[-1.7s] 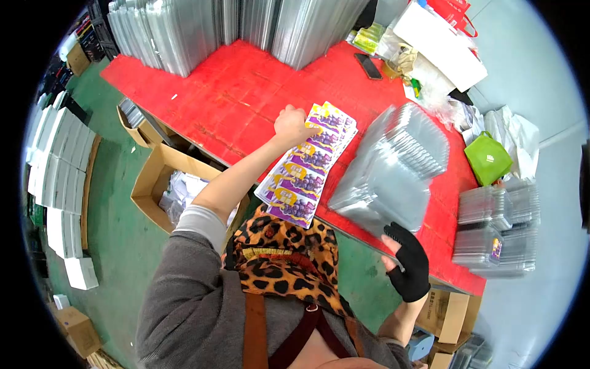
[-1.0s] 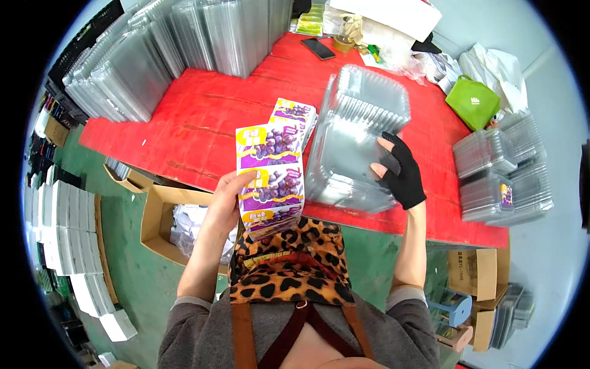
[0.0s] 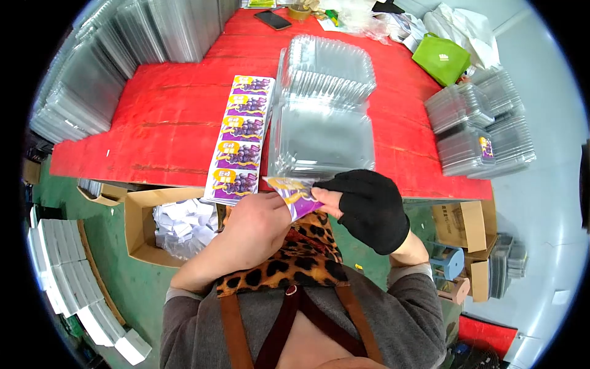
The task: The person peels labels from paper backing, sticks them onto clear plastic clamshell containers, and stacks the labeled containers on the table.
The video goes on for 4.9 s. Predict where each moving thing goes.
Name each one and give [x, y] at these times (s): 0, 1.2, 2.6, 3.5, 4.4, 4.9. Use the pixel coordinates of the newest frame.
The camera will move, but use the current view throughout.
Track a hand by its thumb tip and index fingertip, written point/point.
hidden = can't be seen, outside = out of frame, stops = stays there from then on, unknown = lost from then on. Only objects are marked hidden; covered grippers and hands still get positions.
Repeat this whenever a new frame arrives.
grape label backing strip: [293, 203] [255, 205] [274, 177] [268, 184] [239, 144] [240, 154]
purple grape label: [295, 196] [329, 132] [332, 135] [332, 135] hidden hidden
purple grape label: hidden [254, 219] [416, 152] [411, 160] [336, 137] [330, 129]
purple grape label: hidden hidden hidden [265, 168] [226, 102] [230, 114]
purple grape label: hidden hidden hidden [277, 208] [242, 165] [244, 178]
purple grape label: hidden hidden hidden hidden [279, 214] [281, 230]
left hand: [287, 221]/[304, 205] [237, 204]/[247, 207] [253, 191]/[263, 182] [252, 167]/[256, 160] [212, 99]/[249, 85] [211, 108]/[247, 95]
right hand: [327, 211]/[319, 189] [319, 175]/[311, 141] [419, 167]/[416, 162] [419, 172]/[420, 166] [348, 161]/[344, 141] [316, 171]/[311, 138]

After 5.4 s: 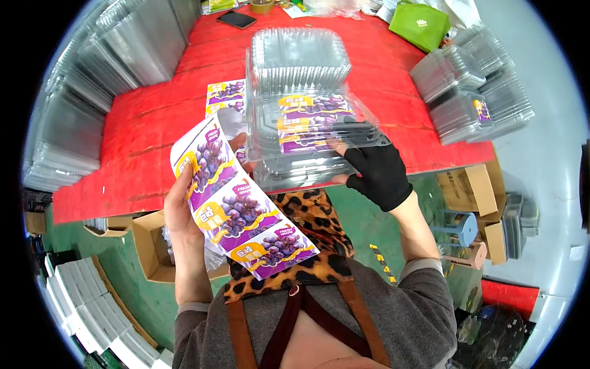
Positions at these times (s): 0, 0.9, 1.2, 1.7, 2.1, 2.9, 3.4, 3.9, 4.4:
grape label backing strip: [224, 192] [250, 184] [260, 141] [277, 134] [268, 130] [159, 86] [171, 83] [177, 86] [181, 94]
purple grape label: [205, 161] [231, 162] [264, 148] [274, 105] [268, 141] [317, 140] [301, 133] [303, 135] [309, 135]
purple grape label: [235, 212] [275, 210] [277, 195] [282, 162] hidden hidden hidden hidden hidden
purple grape label: [274, 250] [310, 244] [298, 233] [273, 206] hidden hidden hidden hidden hidden
small stack of clear clamshell containers: [306, 97] [304, 95] [319, 79] [290, 48] [290, 48] [298, 90] [294, 85] [303, 90] [303, 97]
left hand: [187, 161]/[218, 133] [199, 171]/[212, 142] [239, 150]/[251, 134] [277, 171]/[281, 148] [280, 172]/[285, 159] [151, 96]/[195, 52] [155, 100]/[197, 59] [164, 106]/[200, 69] [163, 116]/[203, 77]
right hand: [343, 180]/[335, 143] [365, 152]/[370, 141] [363, 185]/[366, 157] [335, 149]/[348, 136] [307, 164]/[291, 139] [337, 158]/[332, 142] [322, 158]/[312, 140] [319, 161]/[323, 135] [344, 179]/[340, 151]

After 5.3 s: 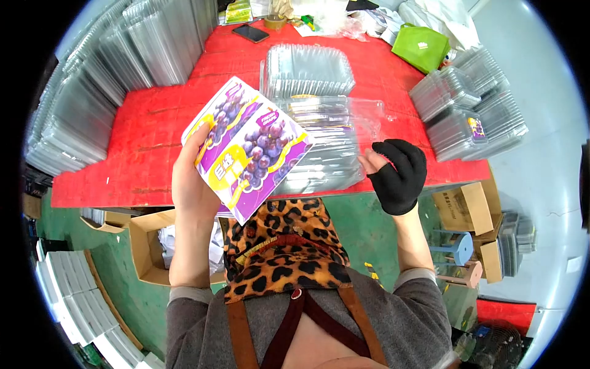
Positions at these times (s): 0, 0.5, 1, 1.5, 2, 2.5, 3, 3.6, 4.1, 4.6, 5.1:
grape label backing strip: [244, 143] [261, 150] [256, 113] [258, 108] [272, 110] [273, 116] [246, 111] [164, 88] [182, 71] [226, 81] [234, 93]
purple grape label: [221, 118] [234, 126] [251, 113] [229, 127] [260, 144] [278, 146] [414, 82] [286, 157] [277, 145] [295, 146] [298, 147]
purple grape label: [256, 161] [285, 169] [280, 179] [280, 185] hidden hidden hidden [225, 74] [221, 75] [235, 84] [239, 94]
small stack of clear clamshell containers: [313, 103] [317, 97] [303, 78] [303, 78] [303, 78] [303, 78] [303, 78] [297, 103] [292, 101] [309, 104] [313, 104]
left hand: [203, 126]/[233, 110] [214, 135]/[243, 115] [268, 163]/[270, 132] [279, 162]/[288, 155] [283, 173]/[294, 162] [283, 176]/[283, 177] [271, 157]/[277, 144] [199, 87]/[237, 65] [201, 88]/[241, 66] [203, 91]/[237, 71] [207, 99]/[235, 82]
right hand: [366, 158]/[374, 153] [361, 167]/[372, 153] [320, 172]/[297, 152] [295, 174]/[283, 134] [319, 155]/[312, 142] [314, 170]/[304, 147] [445, 119]/[429, 108] [325, 172]/[317, 159] [318, 158]/[309, 146] [343, 158]/[345, 143] [370, 162]/[369, 163]

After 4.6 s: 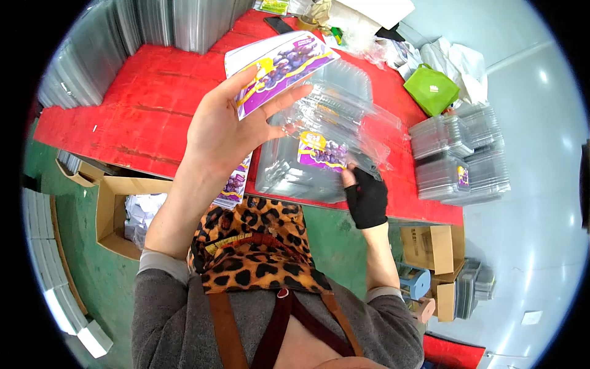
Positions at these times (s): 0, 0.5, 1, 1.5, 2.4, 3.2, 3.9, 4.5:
grape label backing strip: [277, 66] [280, 81] [273, 119] [273, 134] [311, 113] [290, 99] [301, 107] [285, 116]
purple grape label: [284, 72] [284, 84] [275, 123] [277, 139] [328, 160] [332, 119] [345, 141] [300, 142]
small stack of clear clamshell containers: [336, 115] [338, 117] [336, 116] [337, 116] [331, 83] stops
left hand: [251, 66]/[288, 60] [251, 76]/[283, 70] [254, 130]/[261, 112] [246, 133]/[263, 125] [305, 146]/[318, 141] [313, 168]/[321, 163] [307, 181]/[318, 164] [305, 160]/[315, 142]
right hand: [346, 175]/[352, 161] [367, 184]/[366, 185] [393, 181]/[382, 172] [395, 185]/[377, 172] [357, 193]/[351, 177] [336, 173]/[337, 149] [374, 133]/[374, 128] [336, 167]/[338, 139]

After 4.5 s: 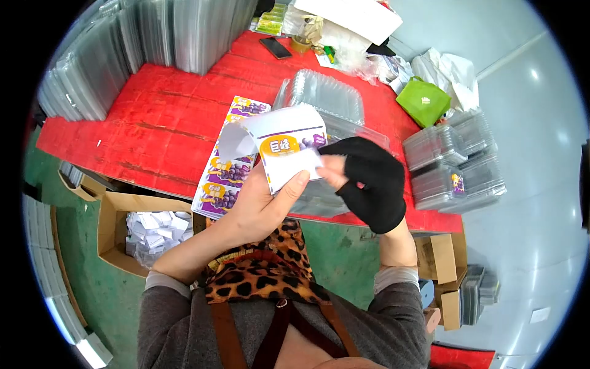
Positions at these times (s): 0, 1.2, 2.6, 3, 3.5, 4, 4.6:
grape label backing strip: [281, 134] [250, 97] [253, 119] [200, 121] [158, 134] [165, 138] [165, 138]
small stack of clear clamshell containers: [332, 113] [312, 142] [323, 140] [325, 134] [334, 135] [338, 141] [326, 113]
left hand: [300, 173]/[309, 157] [243, 94]/[287, 88] [242, 133]/[275, 128] [183, 129]/[180, 123] [224, 110]/[235, 97] [299, 199]/[320, 182] [281, 168]/[287, 142]
right hand: [328, 178]/[328, 153] [317, 185]/[314, 173] [384, 185]/[364, 185] [392, 160]/[353, 162] [386, 154]/[353, 157] [349, 179]/[345, 172] [379, 203]/[383, 169]

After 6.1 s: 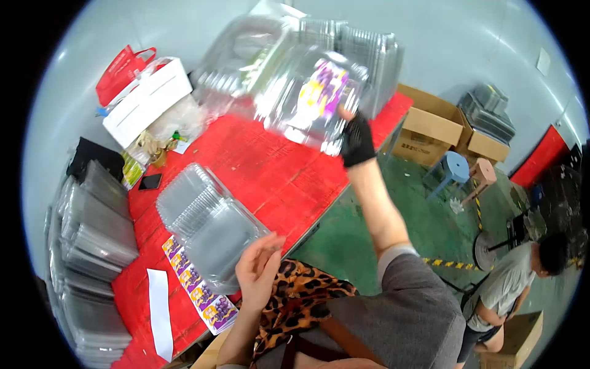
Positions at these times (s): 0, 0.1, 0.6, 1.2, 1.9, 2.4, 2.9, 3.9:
small stack of clear clamshell containers: [281, 83] [300, 52] [327, 73] [314, 94] stops
grape label backing strip: [195, 284] [195, 284] [195, 284] [195, 284] [179, 276] [226, 294] [245, 302] [245, 317]
purple grape label: [172, 247] [172, 247] [172, 247] [172, 247] [146, 246] [192, 271] [234, 284] [206, 245]
left hand: [273, 256]/[269, 235] [256, 267]/[257, 254] [209, 292]/[211, 286] [173, 286]/[171, 283] [161, 270]/[158, 270] [212, 307]/[208, 293] [229, 317]/[228, 311] [224, 334]/[230, 325]
right hand: [339, 107]/[334, 98] [347, 77]/[344, 73] [355, 76]/[353, 79] [377, 116]/[377, 112] [312, 176]/[309, 169] [218, 288]/[193, 271] [237, 263]/[227, 256] [228, 274]/[201, 262]

